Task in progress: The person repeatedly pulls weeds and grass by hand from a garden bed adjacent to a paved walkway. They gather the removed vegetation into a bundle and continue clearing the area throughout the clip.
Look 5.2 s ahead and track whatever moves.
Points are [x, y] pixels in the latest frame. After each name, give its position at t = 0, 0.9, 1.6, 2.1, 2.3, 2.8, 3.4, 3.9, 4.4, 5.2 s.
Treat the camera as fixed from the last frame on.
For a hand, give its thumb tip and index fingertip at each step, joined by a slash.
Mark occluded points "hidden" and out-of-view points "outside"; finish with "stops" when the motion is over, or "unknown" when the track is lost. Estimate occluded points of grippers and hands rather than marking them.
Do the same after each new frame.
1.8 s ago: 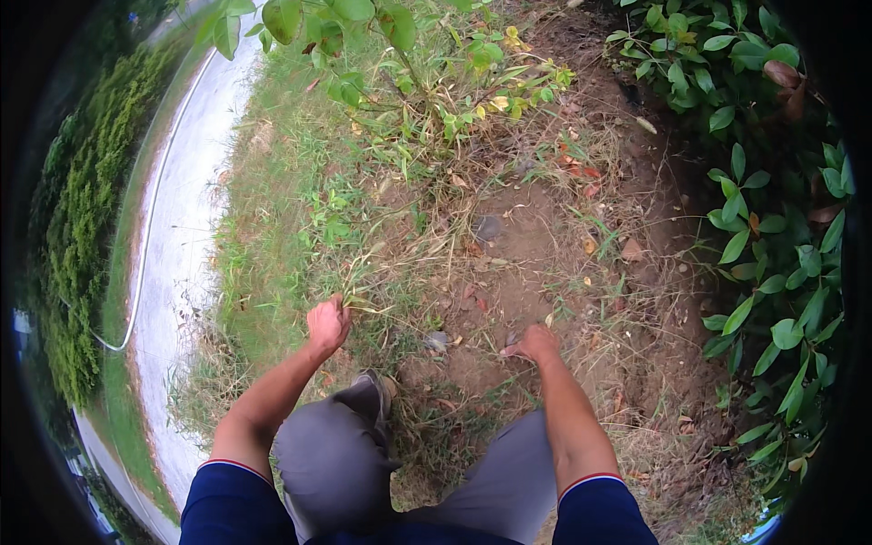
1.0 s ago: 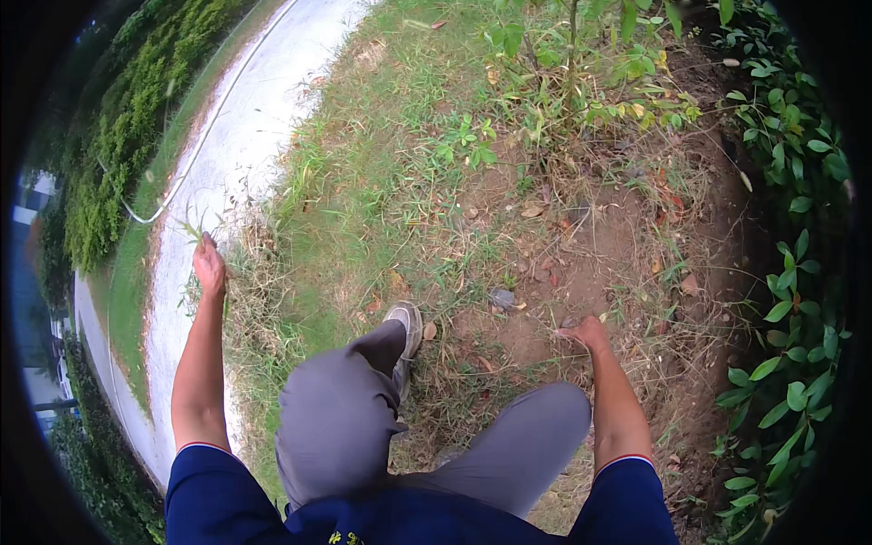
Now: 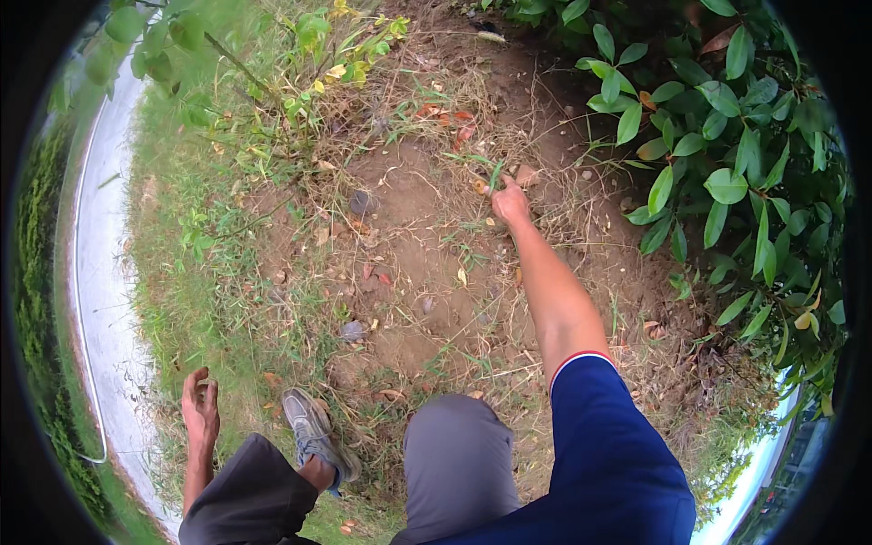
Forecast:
bunch of green weeds and dry stems: [490, 174] [471, 164] [495, 178] [476, 161] [485, 209] [447, 248] [517, 245] [536, 218] [488, 313] [553, 495]
left hand: [211, 386]/[204, 375] [208, 420]/[207, 415] [217, 393]/[216, 388] [215, 416]/[216, 411] [216, 406]/[217, 402] [226, 380]/[229, 377] [207, 395]/[209, 392] [228, 370]/[230, 367] [232, 359]/[233, 356] [226, 337]/[227, 332]
right hand: [490, 188]/[502, 181] [481, 176]/[476, 187] [483, 200]/[495, 192] [479, 172]/[488, 184] [486, 223]/[500, 226] [462, 260]/[473, 261] [524, 259]/[515, 252] [552, 231]/[551, 232] [511, 316]/[508, 305] [543, 508]/[552, 507]

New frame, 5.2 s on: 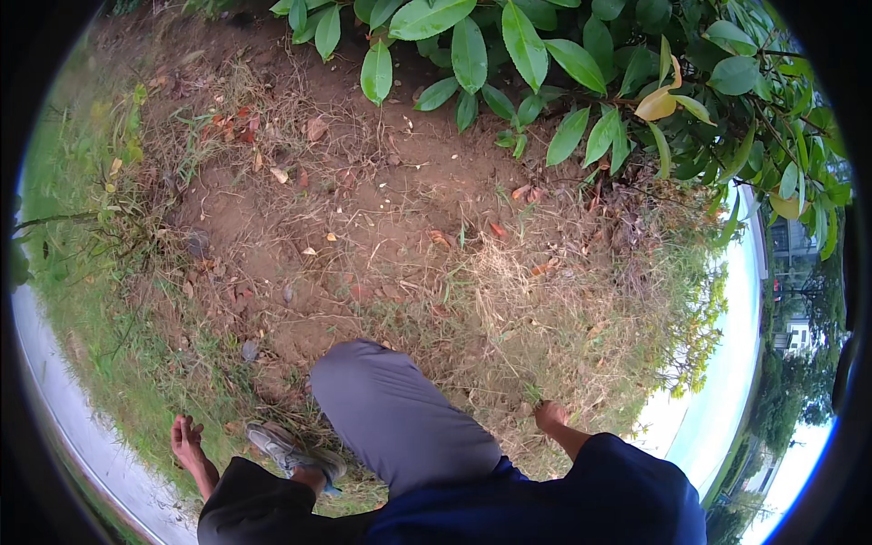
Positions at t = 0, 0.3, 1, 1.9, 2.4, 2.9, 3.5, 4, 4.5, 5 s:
bunch of green weeds and dry stems: [533, 392] [472, 261] [617, 438] [497, 317] [553, 224] [561, 342] [380, 218] [218, 169] [215, 166] [320, 203]
left hand: [182, 418]/[182, 413] [182, 411]/[182, 407] [186, 422]/[186, 419] [180, 429]/[180, 425] [180, 428]/[179, 423] [187, 445]/[188, 442] [194, 429]/[196, 425] [213, 479]/[216, 476] [218, 485]/[221, 481] [212, 478]/[214, 474]
right hand: [536, 406]/[545, 400] [498, 275]/[499, 256] [591, 452]/[593, 452] [508, 328]/[510, 327] [567, 218]/[569, 186] [571, 370]/[574, 368] [394, 239]/[391, 217] [219, 155]/[212, 150] [215, 156]/[220, 155] [332, 205]/[330, 196]

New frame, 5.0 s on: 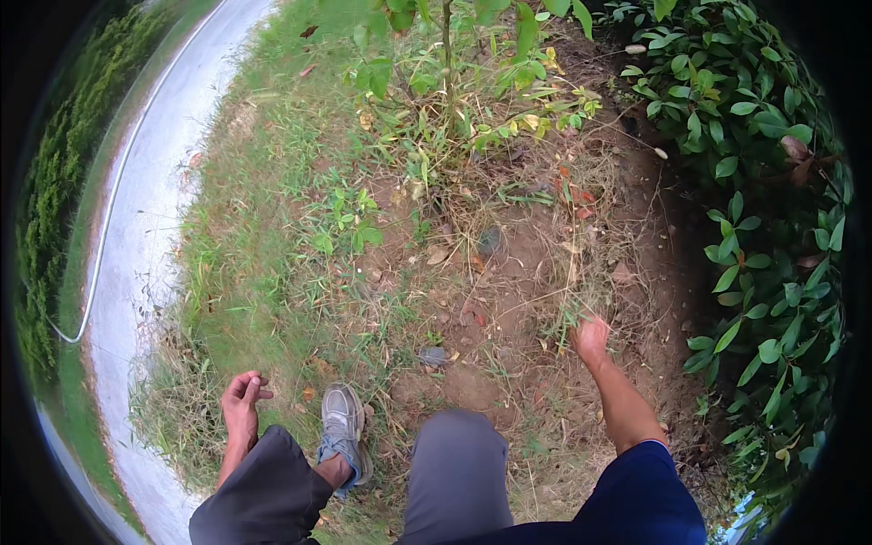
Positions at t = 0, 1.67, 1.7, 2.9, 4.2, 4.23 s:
left hand: [255, 379]/[258, 375] [226, 374]/[217, 358] [240, 372]/[232, 355] [280, 388]/[276, 382] [290, 371]/[287, 367] [292, 369]/[289, 365]
right hand: [574, 327]/[578, 320] [567, 229]/[568, 218] [566, 221]/[568, 207] [540, 188]/[549, 187] [574, 268]/[577, 274] [567, 270]/[574, 271]

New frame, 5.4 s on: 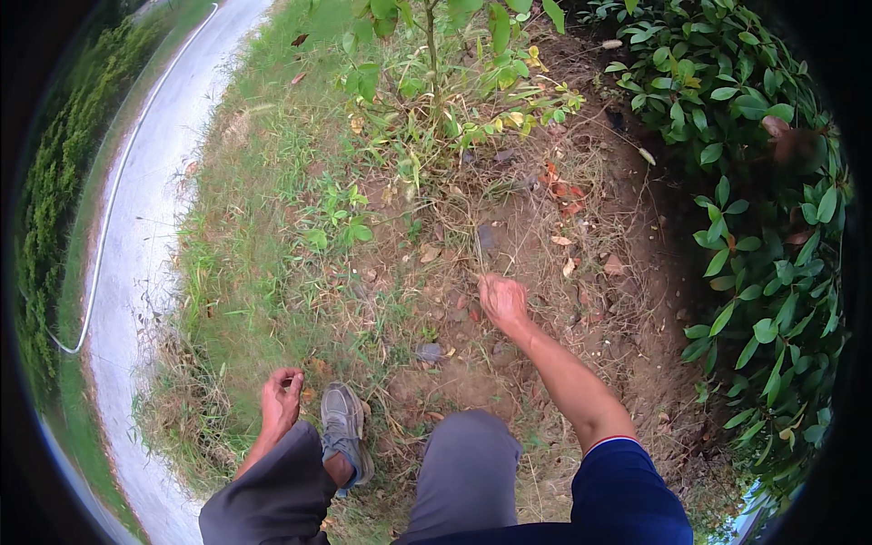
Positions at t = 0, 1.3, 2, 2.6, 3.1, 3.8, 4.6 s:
left hand: [298, 379]/[297, 377] [385, 456]/[373, 436] [137, 478]/[141, 481] [60, 340]/[67, 356] [82, 143]/[81, 158] [149, 88]/[151, 89] [202, 38]/[211, 34]
right hand: [485, 282]/[489, 288] [414, 318]/[437, 328] [463, 395]/[522, 410] [392, 461]/[440, 478] [187, 381]/[212, 400] [58, 335]/[58, 350] [122, 404]/[133, 436]

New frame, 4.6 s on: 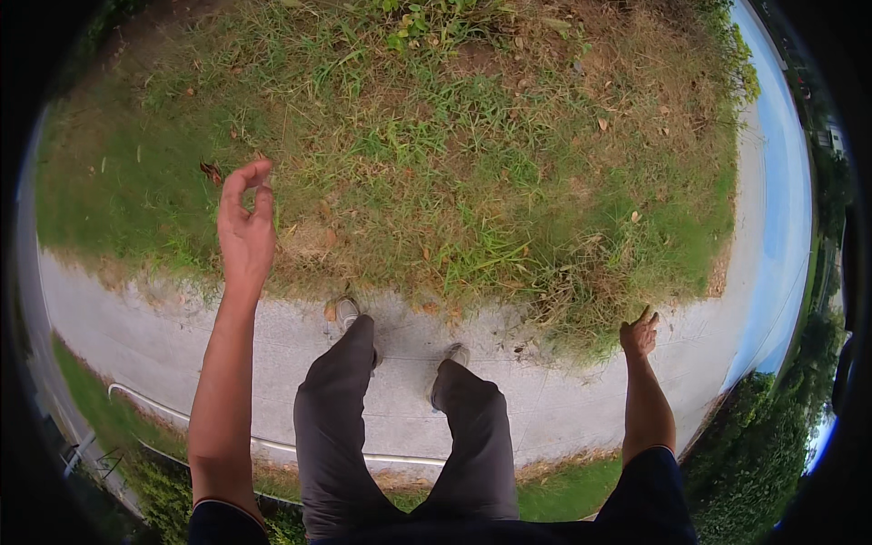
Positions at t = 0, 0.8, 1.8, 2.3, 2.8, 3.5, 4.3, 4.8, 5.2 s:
clump of long grass blades: [490, 259] [461, 257] [480, 250] [469, 267] [469, 267] [469, 257] [495, 262] stops
left hand: [263, 195]/[263, 176] [477, 359]/[479, 349] [478, 353]/[485, 334] [379, 265]/[375, 255] [348, 223]/[347, 216] [350, 249]/[351, 245] [356, 258]/[356, 254] stops
right hand: [627, 324]/[649, 305] [494, 252]/[497, 259] [497, 257]/[500, 261] [453, 214]/[470, 212] [455, 227]/[460, 228] [471, 242]/[479, 234] [469, 203]/[471, 210] [454, 217]/[454, 202] [451, 216]/[455, 214]

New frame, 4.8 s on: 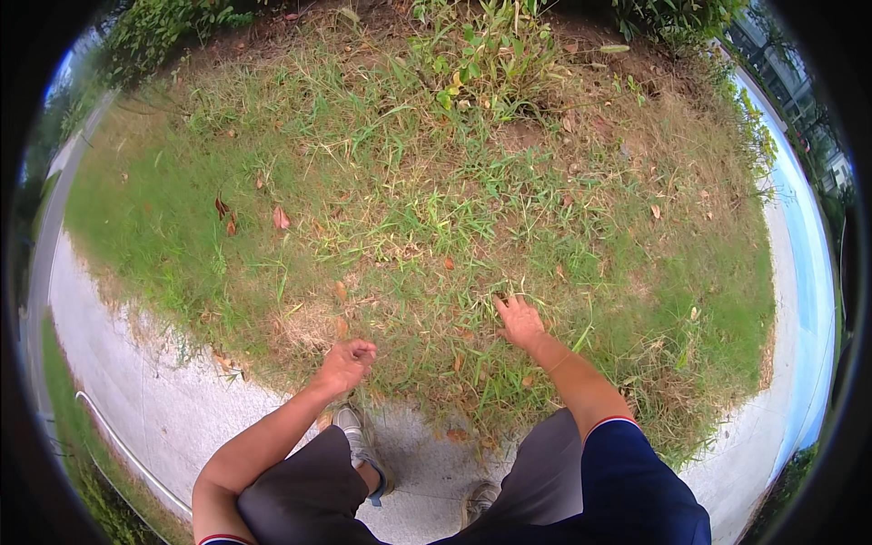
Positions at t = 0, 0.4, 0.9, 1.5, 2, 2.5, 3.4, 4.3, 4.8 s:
tuft of bright green grass: hidden hidden [477, 362] [448, 331] [366, 361] [304, 342] [518, 364] [469, 392] [509, 390]
clump of long grass blades: [501, 371] [501, 371] [501, 371] [501, 371] [501, 371] [501, 371] [564, 359] [542, 375] [669, 437]
left hand: [372, 356]/[374, 351] [380, 358]/[380, 354] [471, 374]/[465, 353] [455, 341]/[458, 353] [376, 367]/[387, 381] [323, 342]/[341, 354] [520, 382]/[505, 369] [478, 403]/[461, 417] [513, 406]/[497, 413]
right hand: [500, 323]/[502, 304] [495, 324]/[499, 324] [557, 397]/[573, 369] [497, 350]/[504, 353] [514, 342]/[515, 339] [549, 412]/[548, 418] [569, 380]/[560, 385] [521, 394]/[526, 394] [659, 450]/[652, 456]

